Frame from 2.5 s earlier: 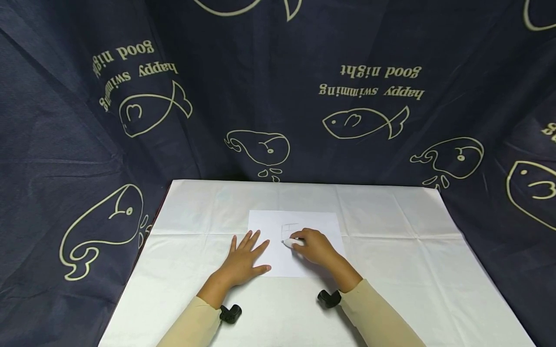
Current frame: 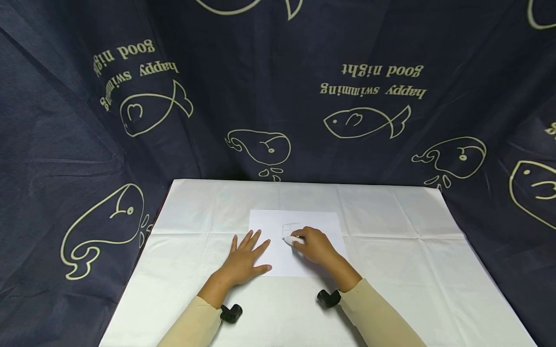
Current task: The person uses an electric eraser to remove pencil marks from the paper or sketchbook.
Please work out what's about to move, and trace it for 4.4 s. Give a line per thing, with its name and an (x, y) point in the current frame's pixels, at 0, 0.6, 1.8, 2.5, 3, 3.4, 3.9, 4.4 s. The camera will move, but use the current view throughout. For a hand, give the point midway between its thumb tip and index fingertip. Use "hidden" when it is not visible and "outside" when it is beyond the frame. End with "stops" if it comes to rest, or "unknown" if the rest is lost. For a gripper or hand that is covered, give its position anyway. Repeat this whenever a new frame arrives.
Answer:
white electric eraser: (295, 240) (298, 238) (302, 237) (302, 237) (300, 239) (303, 238) stops
right hand: (297, 241) (300, 239) (304, 238) (305, 239) (303, 240) (306, 239) stops

